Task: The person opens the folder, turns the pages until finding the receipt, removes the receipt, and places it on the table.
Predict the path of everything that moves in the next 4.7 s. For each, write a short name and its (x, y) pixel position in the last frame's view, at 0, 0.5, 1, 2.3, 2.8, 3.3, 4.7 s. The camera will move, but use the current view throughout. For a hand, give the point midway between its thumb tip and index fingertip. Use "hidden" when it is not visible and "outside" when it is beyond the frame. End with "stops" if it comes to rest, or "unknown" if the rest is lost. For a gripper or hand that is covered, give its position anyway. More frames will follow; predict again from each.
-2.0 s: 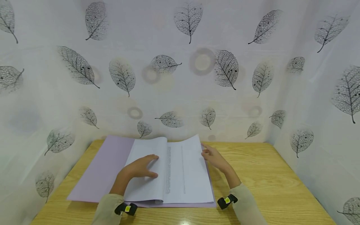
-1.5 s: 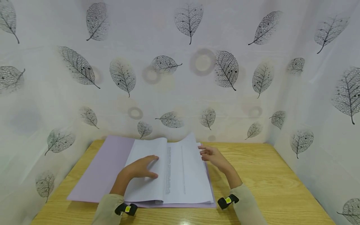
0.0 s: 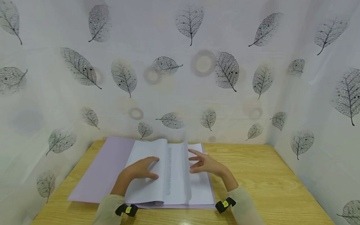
white printed page: (182, 171) (180, 170) (176, 168) (170, 169) (166, 169) (161, 170) (155, 170)
left hand: (158, 169) (158, 166) (163, 156) (170, 165) (167, 165) (166, 167) (163, 168)
right hand: (189, 160) (184, 162) (180, 165) (180, 162) (183, 161) (194, 156) (199, 161)

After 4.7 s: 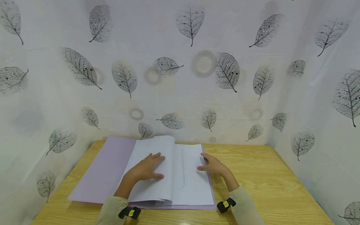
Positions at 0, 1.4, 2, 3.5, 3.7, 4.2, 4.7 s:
white printed page: (190, 174) (189, 174) (188, 172) (185, 171) (183, 171) (180, 170) (176, 169)
right hand: (199, 161) (198, 155) (199, 151) (191, 158) (189, 159) (182, 162) (179, 163)

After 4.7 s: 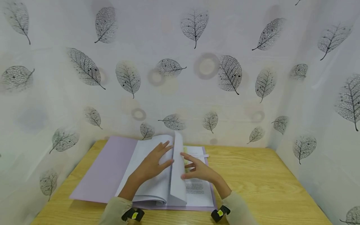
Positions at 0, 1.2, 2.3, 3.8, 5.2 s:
white printed page: (178, 169) (157, 170) (150, 172) stops
pale yellow receipt: hidden (180, 161) (180, 161) (179, 165) (217, 160)
left hand: (173, 155) (165, 167) (159, 171) unknown
right hand: (181, 164) (176, 169) (181, 148) (182, 154) (232, 153)

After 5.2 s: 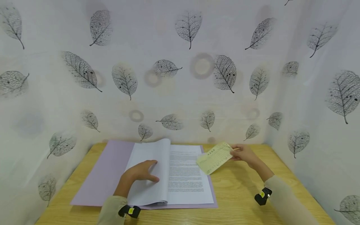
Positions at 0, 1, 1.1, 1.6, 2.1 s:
pale yellow receipt: (215, 158) (229, 162) stops
right hand: (229, 150) (246, 160) (246, 160) (246, 163) (246, 166)

